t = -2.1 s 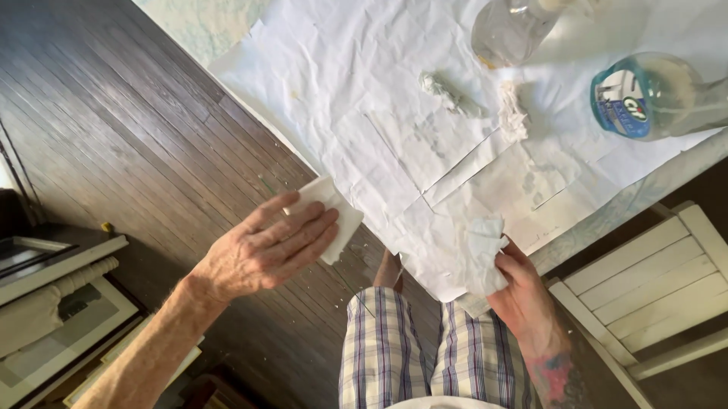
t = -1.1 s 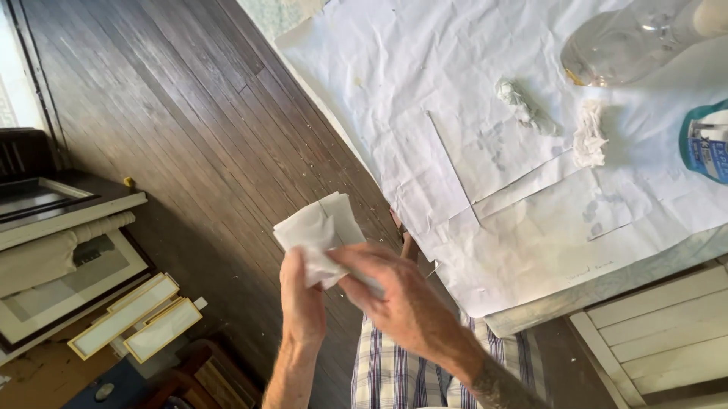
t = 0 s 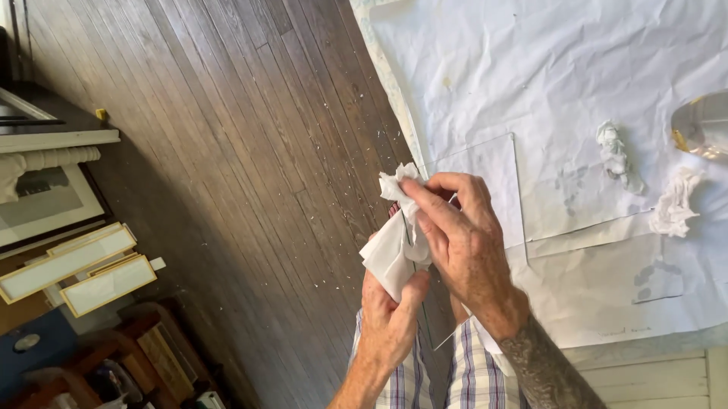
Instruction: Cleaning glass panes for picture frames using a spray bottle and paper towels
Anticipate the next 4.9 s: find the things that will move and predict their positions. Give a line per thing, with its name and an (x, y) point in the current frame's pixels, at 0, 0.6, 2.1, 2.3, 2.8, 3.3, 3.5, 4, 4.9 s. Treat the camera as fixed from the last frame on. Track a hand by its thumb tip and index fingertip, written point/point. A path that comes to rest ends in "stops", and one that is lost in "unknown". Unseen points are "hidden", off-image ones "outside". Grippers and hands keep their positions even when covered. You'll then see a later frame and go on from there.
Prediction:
clear glass pane: (464, 236) (473, 234) (457, 224) (462, 230) (457, 226) (465, 231) (470, 228) (462, 229) (444, 238)
folded paper towel: (392, 254) (403, 252) (366, 234) (376, 240) (379, 242) (391, 238) (394, 231) (392, 254) (378, 259)
large crumpled paper towel: (405, 195) (546, 187) (401, 223) (430, 182) (479, 176) (463, 234) (447, 225) (509, 224) (481, 173)
left hand: (418, 274)/(413, 235) (358, 261)/(401, 229) (355, 254)/(356, 244) (376, 260)/(366, 239) (374, 259)/(363, 238) (390, 258)/(390, 233) (400, 254)/(396, 230) (396, 278)/(394, 262) (384, 273)/(386, 266)
right hand: (417, 217)/(411, 187) (558, 188)/(559, 173) (416, 242)/(421, 219) (449, 191)/(457, 168) (489, 194)/(490, 169) (463, 252)/(476, 223) (455, 242)/(450, 219) (516, 253)/(521, 238) (486, 199)/(477, 172)

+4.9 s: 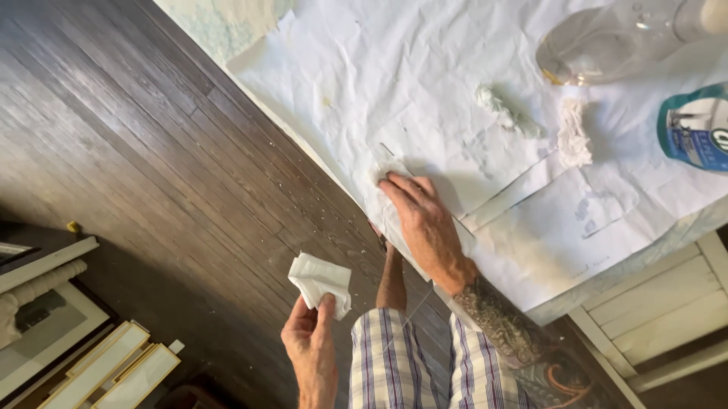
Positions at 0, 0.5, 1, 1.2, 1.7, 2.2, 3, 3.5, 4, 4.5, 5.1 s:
clear glass pane: (378, 241) (377, 240) (378, 237) (378, 232) (376, 239) (377, 234) (379, 228) (375, 229) (377, 233) (380, 226) (377, 226)
large crumpled paper towel: (388, 170) (388, 156) (380, 147) (387, 151) (385, 159) (381, 148) (387, 141) (369, 128) (376, 136) (394, 118) (377, 122)
right hand: (403, 192)/(382, 171) (407, 177)/(382, 159) (396, 171)/(378, 154) (410, 180)/(385, 164) (395, 171)/(384, 161) (392, 160)/(383, 154) (382, 152)/(376, 140) (378, 141)/(372, 129) (378, 144)/(371, 134) (388, 130)/(384, 120) (378, 140)/(373, 130)

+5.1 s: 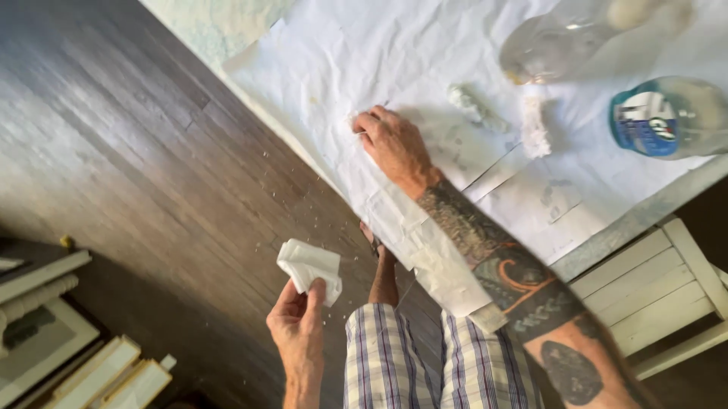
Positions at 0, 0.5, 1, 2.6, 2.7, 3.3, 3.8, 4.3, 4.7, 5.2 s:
clear glass pane: (362, 216) (345, 242) outside outside outside outside outside outside outside outside
folded paper towel: (309, 269) (289, 287) outside outside outside outside outside outside outside outside
large crumpled paper towel: (359, 123) (485, 221) (268, 342) hidden hidden outside outside outside outside outside
left hand: (318, 282)/(317, 268) (294, 306)/(294, 289) outside outside outside outside outside outside outside outside
right hand: (361, 140)/(356, 130) (494, 217)/(487, 197) (270, 345)/(241, 289) unknown

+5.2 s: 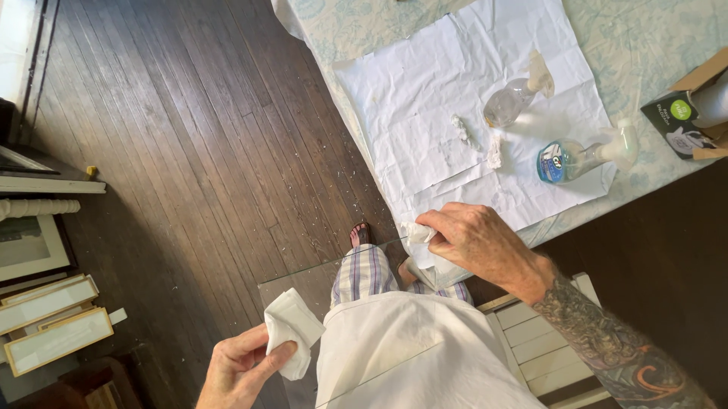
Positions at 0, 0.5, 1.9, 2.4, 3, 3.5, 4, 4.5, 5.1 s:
clear glass pane: (357, 322) (357, 326) (352, 326) (352, 320) (345, 312) (344, 311) (348, 319) (344, 318) (343, 336)
folded paper towel: (292, 331) (285, 335) (287, 338) (289, 333) (275, 325) (277, 324) (284, 325) (270, 320) (261, 339)
large crumpled paper towel: (423, 244) (473, 214) (433, 238) (428, 242) (460, 221) (434, 242) (432, 239) (447, 242) (464, 238)
left hand: (291, 350)/(297, 347) (283, 355)/(289, 349) (285, 354)/(294, 354) (288, 349)/(293, 350) (274, 339)/(283, 338) (276, 339)/(287, 336) (280, 342)/(288, 341) (269, 335)/(278, 335) (263, 352)/(259, 362)
right hand: (443, 235)/(422, 222) (478, 217)/(465, 197) (435, 239)/(425, 226) (439, 240)/(423, 223) (461, 217)/(453, 208) (432, 230)/(416, 225) (432, 227)/(430, 207) (453, 231)/(424, 231) (464, 226)/(478, 219)

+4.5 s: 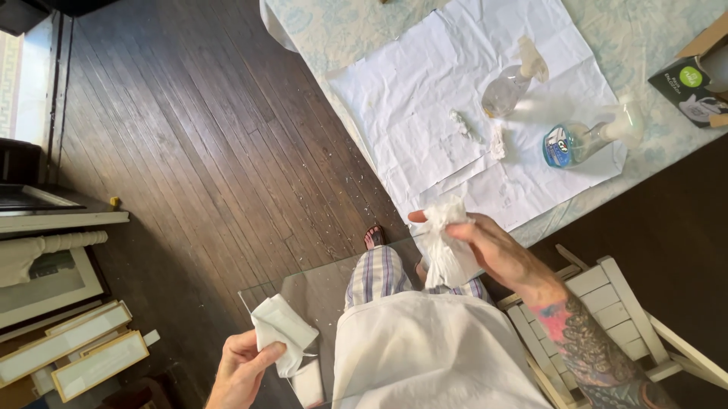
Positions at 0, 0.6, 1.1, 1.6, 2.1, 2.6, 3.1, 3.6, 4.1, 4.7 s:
clear glass pane: (353, 324) (356, 342) (362, 346) (362, 342) (363, 338) (366, 335) (369, 333) (371, 335) stops
folded paper towel: (283, 332) (275, 351) (287, 350) (291, 349) stops
large crumpled paper towel: (447, 240) (460, 235) (473, 241) (479, 237) (477, 236) (479, 234) (489, 234) (490, 236) (520, 221) (501, 228)
left hand: (283, 346)/(292, 346) (278, 364)/(274, 374) (286, 367)/(286, 377) (288, 364)/(292, 371) (290, 362)/(294, 368) (289, 360)/(292, 369) (289, 359)/(292, 366) (290, 360)/(294, 367) (290, 364)/(291, 373) (287, 362)/(288, 370)
right hand: (451, 228)/(424, 231) (459, 223)/(473, 215) (474, 265)/(465, 239) (464, 266)/(459, 224) (457, 261)/(457, 233) (462, 258)/(456, 230) (471, 258)/(461, 228) (473, 263)/(466, 228) (505, 240)/(497, 211) (475, 262)/(466, 222)

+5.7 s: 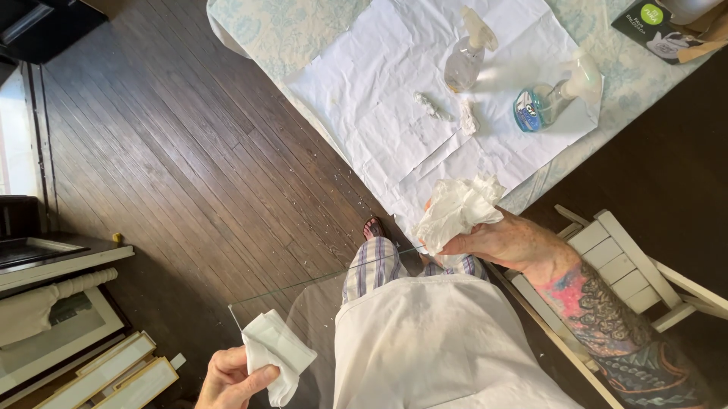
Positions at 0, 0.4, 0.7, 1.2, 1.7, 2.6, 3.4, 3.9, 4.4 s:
clear glass pane: (353, 339) (354, 336) (346, 323) (312, 344) (332, 352) (339, 357) (331, 356) (327, 353) (327, 351)
folded paper towel: (278, 353) (277, 353) (270, 338) (300, 285) (327, 289) (331, 288) (324, 289) stops
large crumpled paper towel: (458, 210) (497, 208) (506, 189) (457, 192) (408, 224) (386, 229) (396, 216) (379, 222) (382, 220)
left hand: (277, 370)/(279, 372) (276, 371)/(280, 368) (269, 355)/(268, 363) (290, 295)/(311, 281) (323, 299)/(338, 285) (321, 297)/(338, 291) (321, 298)/(340, 282) stops
right hand: (440, 251)/(426, 236) (469, 234)/(453, 208) (471, 211)/(466, 197) (445, 211)/(443, 181) (397, 246)/(404, 242) (392, 242)/(413, 238) (386, 242)/(405, 238) (377, 237)/(406, 240) (379, 231)/(402, 239)

